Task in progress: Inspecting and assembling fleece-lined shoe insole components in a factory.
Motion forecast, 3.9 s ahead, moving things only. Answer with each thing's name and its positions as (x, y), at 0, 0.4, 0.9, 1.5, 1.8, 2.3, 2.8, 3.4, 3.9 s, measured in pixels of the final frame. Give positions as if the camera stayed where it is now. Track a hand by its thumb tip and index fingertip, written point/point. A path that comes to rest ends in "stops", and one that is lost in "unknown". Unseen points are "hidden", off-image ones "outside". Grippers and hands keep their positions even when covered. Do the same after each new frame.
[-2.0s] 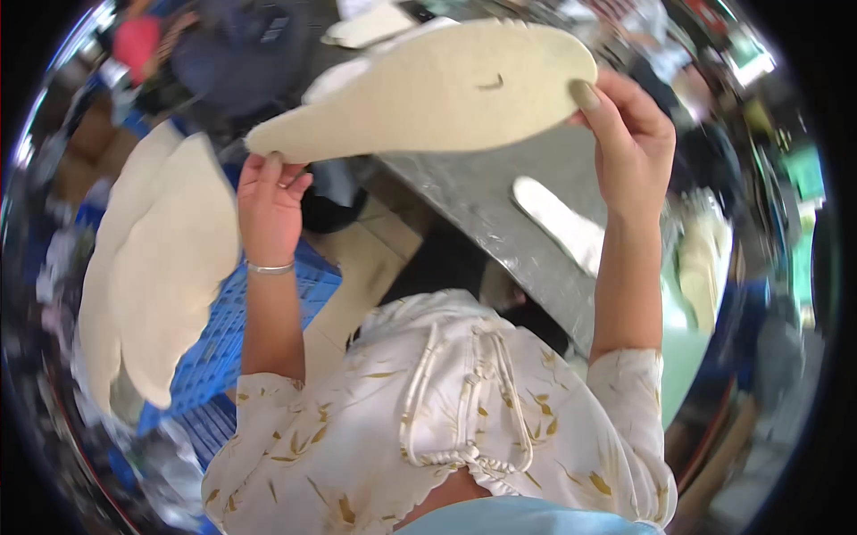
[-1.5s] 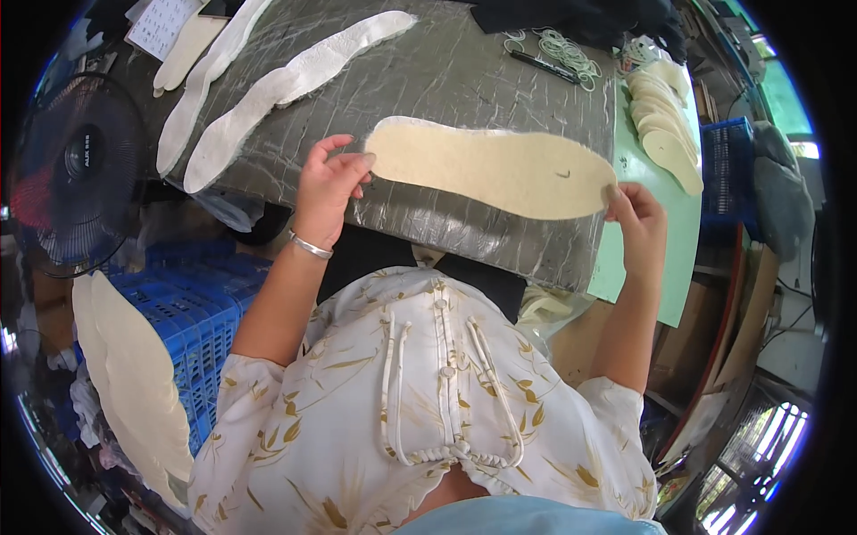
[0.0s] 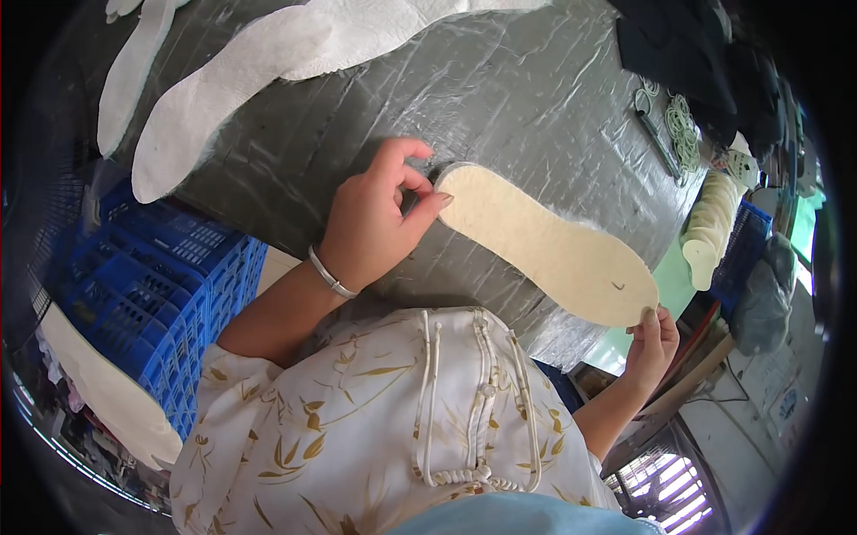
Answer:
beige foam insole: (552, 249) (552, 249) (542, 253) (523, 251) (520, 252) (520, 250) (519, 248) (530, 243) (564, 276)
white fleece insole lining: (562, 219) (562, 219) (562, 219) (562, 219) (562, 219) (562, 219) (562, 219) (562, 219) (545, 268)
right hand: (650, 313)/(645, 311) (650, 313)/(644, 312) (639, 319)/(635, 313) (610, 300)/(603, 297) (601, 292)/(595, 289) (597, 285)/(591, 287) (590, 283)/(585, 289) (590, 273)/(585, 277) (611, 300)/(601, 295)

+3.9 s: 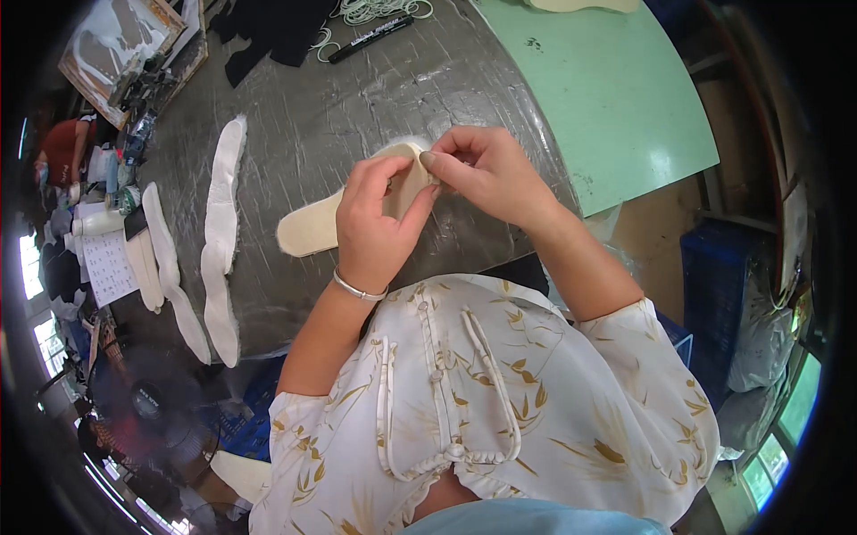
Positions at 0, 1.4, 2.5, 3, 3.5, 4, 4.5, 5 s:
beige foam insole: (335, 217) (264, 249) (331, 207) (338, 221) (364, 215) (370, 230) (374, 229) (359, 240)
white fleece insole lining: (335, 225) (282, 243) (361, 220) (356, 228) (379, 231) (375, 242) (379, 240) (366, 247)
left hand: (428, 193)/(407, 161) (279, 268)/(258, 240) (334, 235)/(317, 205) (344, 237)/(343, 211) (356, 240)/(350, 222) (382, 248)/(371, 227) (379, 237)/(374, 227) (374, 259)/(349, 227)
right hand: (428, 161)/(433, 166) (284, 250)/(268, 232) (426, 197)/(411, 174) (384, 224)/(373, 201) (430, 204)/(423, 180) (404, 227)/(392, 215) (405, 225)/(397, 217) (397, 235)/(387, 225)

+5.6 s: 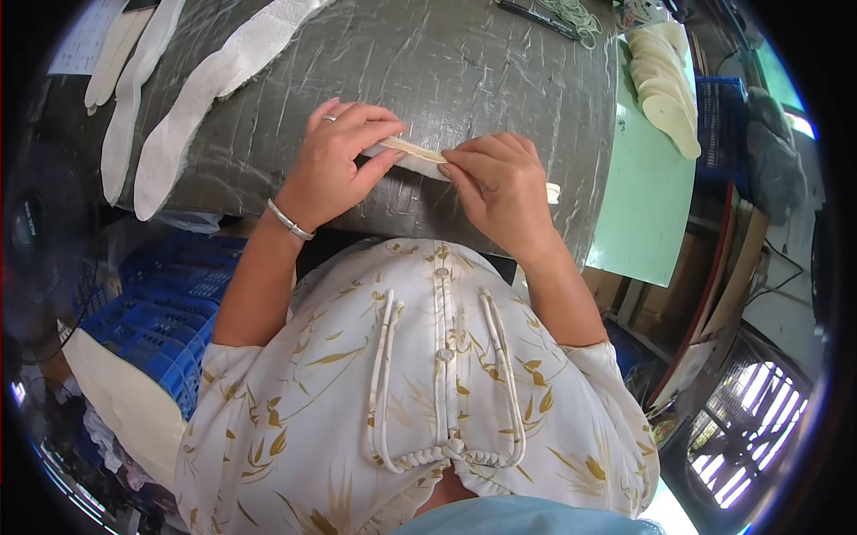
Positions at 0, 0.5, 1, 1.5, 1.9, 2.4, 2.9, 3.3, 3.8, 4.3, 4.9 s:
beige foam insole: (428, 155) (411, 144) (417, 113) (442, 80) (481, 32) (472, 25) (438, 45) (458, 46) (479, 48) (491, 39) (478, 27)
white fleece insole lining: (426, 167) (405, 156) (416, 136) (468, 119) (474, 139) (457, 136) (427, 145) (457, 130) (467, 170) (481, 163) (492, 143)
left hand: (395, 155)/(401, 133) (376, 149)/(383, 121) (357, 138)/(366, 102) (406, 66)/(429, 36) (407, 12)/(448, 55) (450, 4)/(428, 34) (426, 25)/(394, 48) outside/(430, 19) (477, 19)/(444, 45) (466, 12)/(455, 37) outside
right hand: (449, 169)/(450, 159) (419, 159)/(426, 144) (469, 143)/(464, 125) (505, 53)/(520, 6) (522, 82)/(544, 58) (497, 97)/(505, 45) (468, 107)/(465, 81) (482, 50)/(497, 9) (493, 124)/(500, 112) (501, 106)/(514, 98) (516, 186)/(516, 186)

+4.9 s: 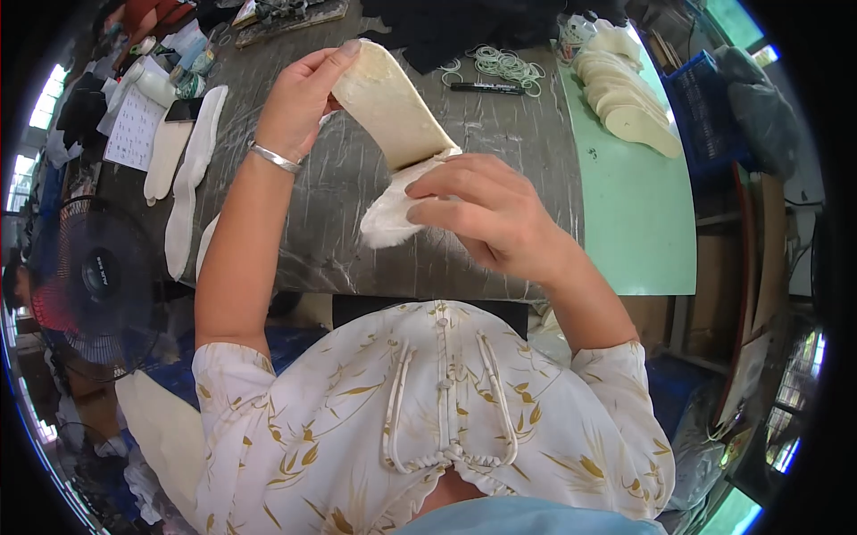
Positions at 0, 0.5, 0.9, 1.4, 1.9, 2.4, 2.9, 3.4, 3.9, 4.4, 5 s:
beige foam insole: (407, 123) (404, 119) (408, 129) (434, 92) (443, 100) (424, 97) (389, 100) (388, 110) (392, 127) (396, 143) (396, 129)
white fleece insole lining: (407, 201) (434, 223) (428, 212) (433, 168) (441, 165) (435, 155) (393, 162) (396, 170) (396, 170) (385, 169) (391, 162)
left hand: (353, 45)/(366, 56) (330, 38)/(352, 45) (371, 52)/(378, 61) (401, 95)/(432, 105) (396, 120)/(439, 111) (403, 145)/(423, 102) (357, 133)/(377, 105) (346, 146)/(365, 117) (361, 143)/(378, 117) (297, 130)/(326, 105) (348, 144)/(359, 109)
right hand: (440, 225)/(424, 222) (479, 281)/(465, 276) (478, 237)/(457, 212) (465, 133)/(462, 115) (476, 131)/(476, 118) (472, 131)/(467, 116) (431, 140)/(436, 117) (420, 135)/(431, 130) (412, 128)/(430, 126) (426, 192)/(432, 163) (417, 164)/(431, 150)

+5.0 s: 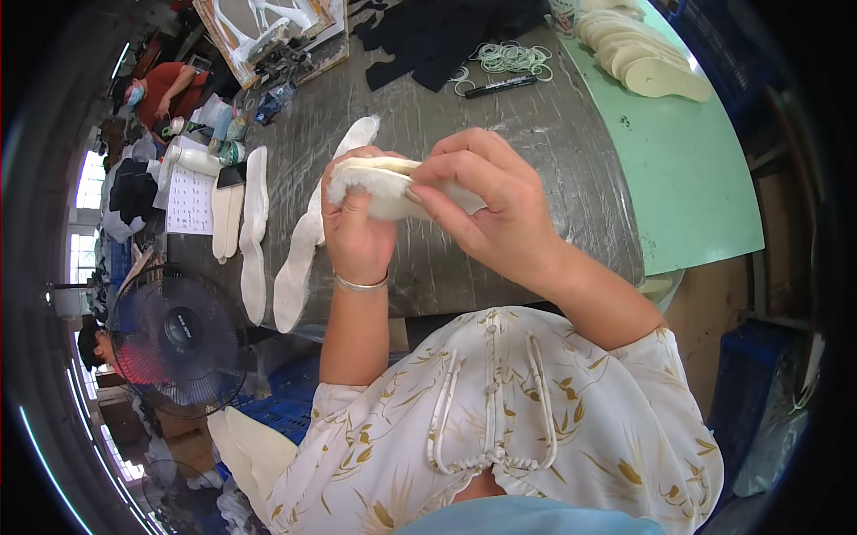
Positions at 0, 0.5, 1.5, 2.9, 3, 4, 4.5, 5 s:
beige foam insole: (395, 166) (398, 157) (432, 170) (425, 176) (425, 175) (410, 162) (407, 164) (409, 172)
white fleece insole lining: (399, 197) (404, 196) (470, 182) (411, 209) (411, 208) (409, 191) (400, 191) (402, 195)
left hand: (359, 190)/(361, 155) (366, 177)/(371, 150) (435, 205)/(424, 123) (357, 193)/(360, 168) (353, 193)/(357, 167) (396, 187)/(382, 154) (376, 189)/(362, 158) (358, 197)/(351, 167)
right hand: (421, 192)/(426, 178) (427, 184)/(431, 177) (477, 125)/(474, 129) (436, 201)/(451, 176) (441, 201)/(453, 177) (451, 190)/(456, 144) (469, 194)/(473, 183) (463, 205)/(468, 162)

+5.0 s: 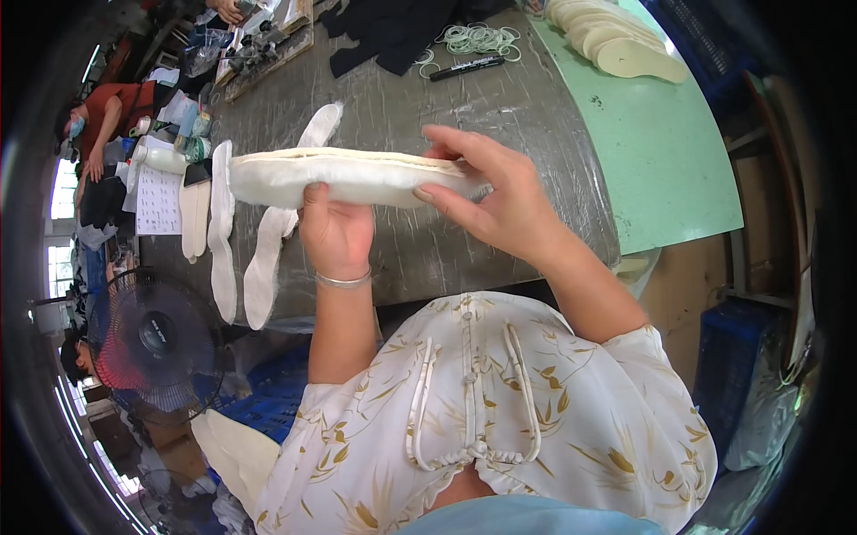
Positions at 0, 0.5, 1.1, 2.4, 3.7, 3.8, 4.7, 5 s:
beige foam insole: (368, 156) (357, 161) (372, 147) (426, 220) (401, 226) (399, 229) (398, 223) (406, 227)
white fleece insole lining: (362, 181) (353, 182) (400, 196) (429, 232) (402, 239) (393, 244) (399, 237) (406, 240)
left hand: (317, 185)/(310, 155) (321, 188)/(315, 156) (381, 194)/(368, 152) (405, 246)/(386, 216) (362, 248)/(358, 230) (364, 248)/(359, 231) (360, 244)/(358, 232) (391, 239)/(392, 224)
right hand: (426, 188)/(430, 142) (432, 185)/(416, 153) (385, 173)/(381, 159) (515, 207)/(502, 192) (421, 233)/(420, 212) (398, 238)/(397, 219) (414, 225)/(409, 218) (415, 236)/(410, 225)

